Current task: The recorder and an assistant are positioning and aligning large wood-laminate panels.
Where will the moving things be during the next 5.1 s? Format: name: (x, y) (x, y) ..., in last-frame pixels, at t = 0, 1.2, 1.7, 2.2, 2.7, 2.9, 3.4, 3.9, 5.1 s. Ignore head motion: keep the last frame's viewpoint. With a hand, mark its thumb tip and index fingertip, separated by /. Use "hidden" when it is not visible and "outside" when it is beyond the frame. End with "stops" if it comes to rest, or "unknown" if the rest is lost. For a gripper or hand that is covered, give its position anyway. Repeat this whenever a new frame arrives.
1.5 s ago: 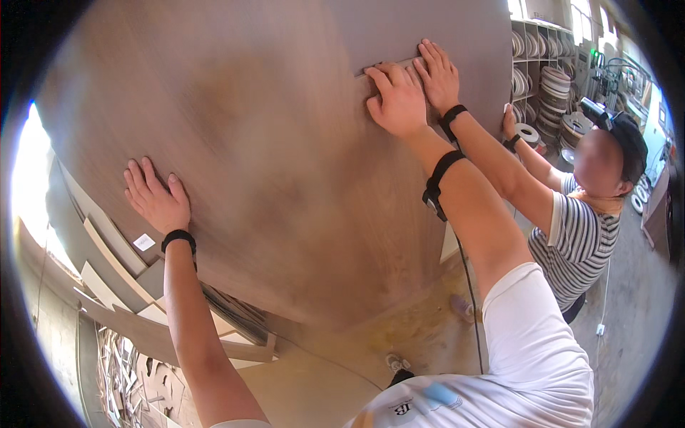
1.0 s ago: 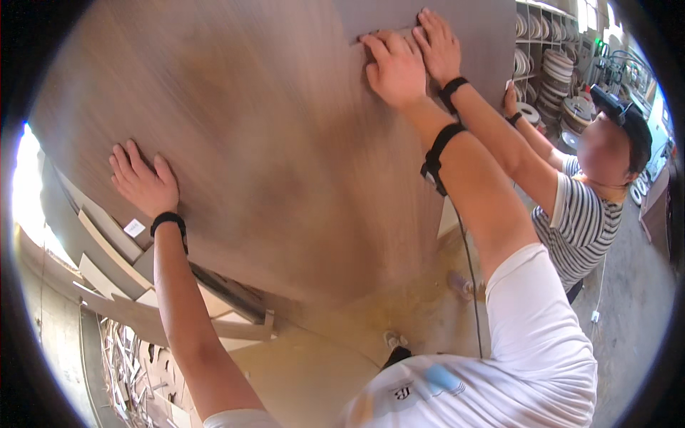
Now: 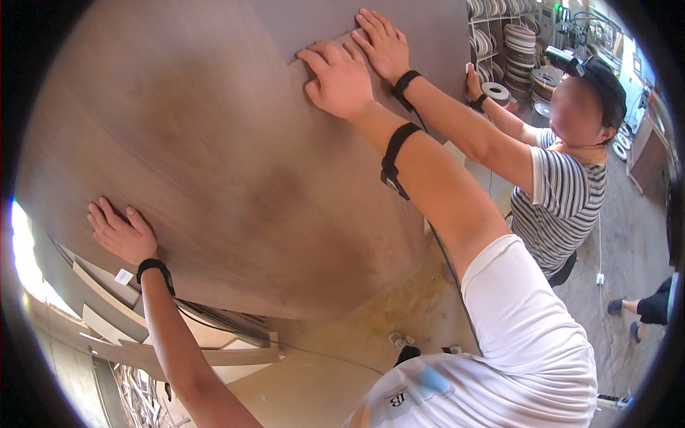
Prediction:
large brown wood-grain panel: (225, 171) (242, 165) (263, 144) (228, 170) (235, 174) (229, 163) (236, 150) (239, 166) (213, 202)
left hand: (127, 202)/(101, 192) (123, 224)/(96, 214) unknown
right hand: (313, 75)/(303, 52) (303, 82)/(292, 63) (294, 89)/(286, 65) (292, 91)/(285, 64) (296, 88)/(285, 65) (305, 85)/(293, 64) (313, 79)/(302, 57) (309, 81)/(301, 56) (323, 75)/(311, 49)

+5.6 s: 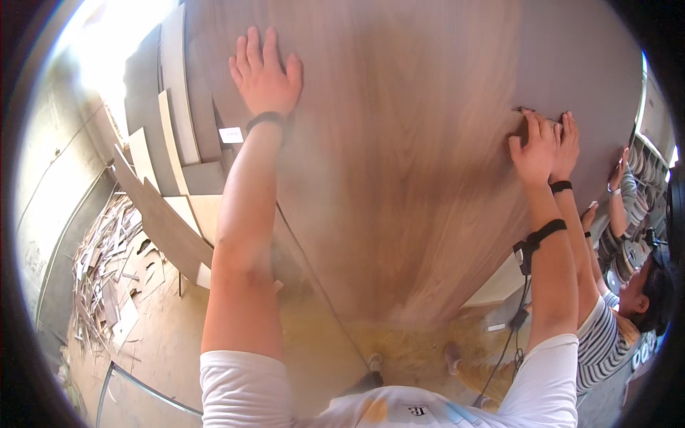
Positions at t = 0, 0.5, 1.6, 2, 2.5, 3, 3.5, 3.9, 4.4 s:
large brown wood-grain panel: (380, 150) (404, 151) (425, 152) (412, 148) (411, 136) (409, 138) (408, 136) (412, 133) (422, 143)
left hand: (293, 52)/(273, 26) (284, 51)/(269, 26) (271, 53)/(260, 32) (274, 52)/(261, 30) (282, 54)/(267, 30) (281, 55)/(268, 32) (274, 55)/(259, 30) (276, 54)/(262, 30) (264, 53)/(250, 32)

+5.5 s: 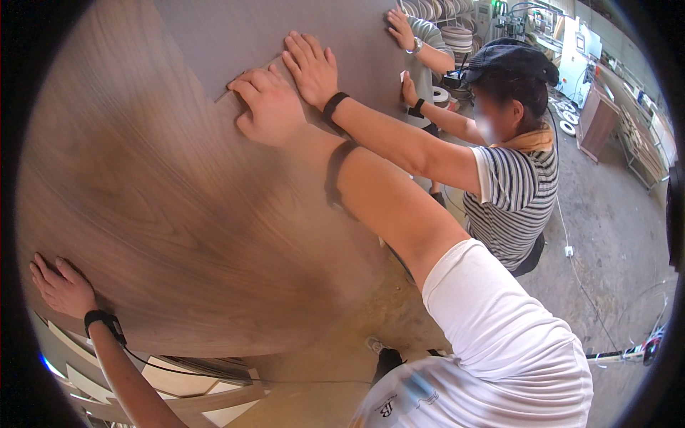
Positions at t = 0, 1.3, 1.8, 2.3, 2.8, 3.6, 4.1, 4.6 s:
left hand: (54, 254)/(35, 248) (49, 265)/(34, 261) stops

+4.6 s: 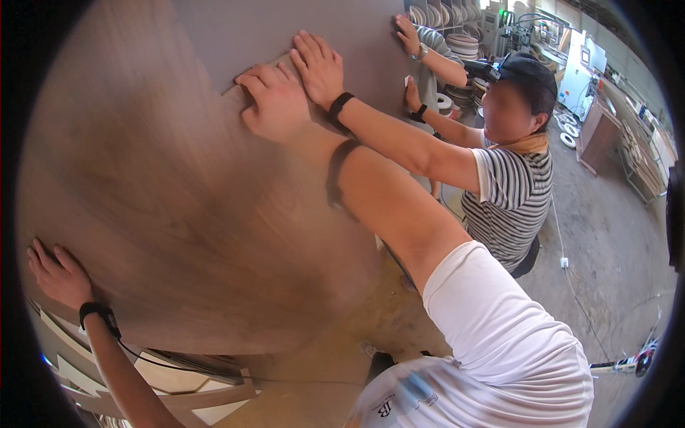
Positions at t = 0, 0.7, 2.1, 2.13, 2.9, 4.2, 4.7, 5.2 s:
large brown wood-grain panel: (187, 203) (188, 204) (174, 226) (176, 219) (183, 202) (198, 210) (198, 208) (197, 204)

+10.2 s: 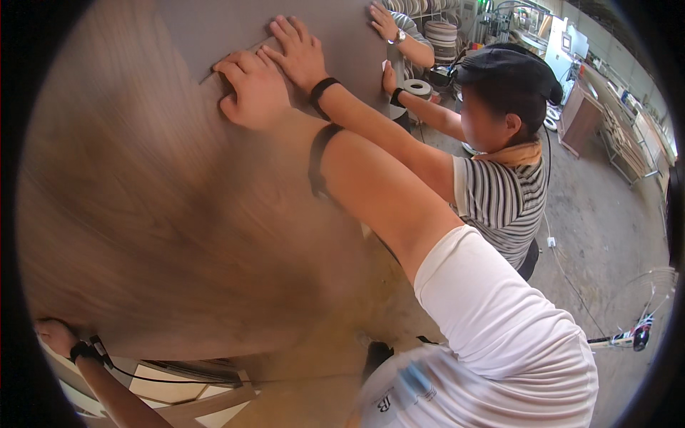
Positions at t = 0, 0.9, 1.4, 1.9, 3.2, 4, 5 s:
large brown wood-grain panel: (182, 209) (162, 238) (145, 244) (144, 251) (164, 246) (164, 236) (172, 221)
right hand: (231, 93)/(218, 68) (201, 119)/(187, 92) (202, 117)/(187, 90) (201, 117)/(187, 89) (198, 118)/(188, 91) (203, 123)/(190, 94) (217, 104)/(208, 77)

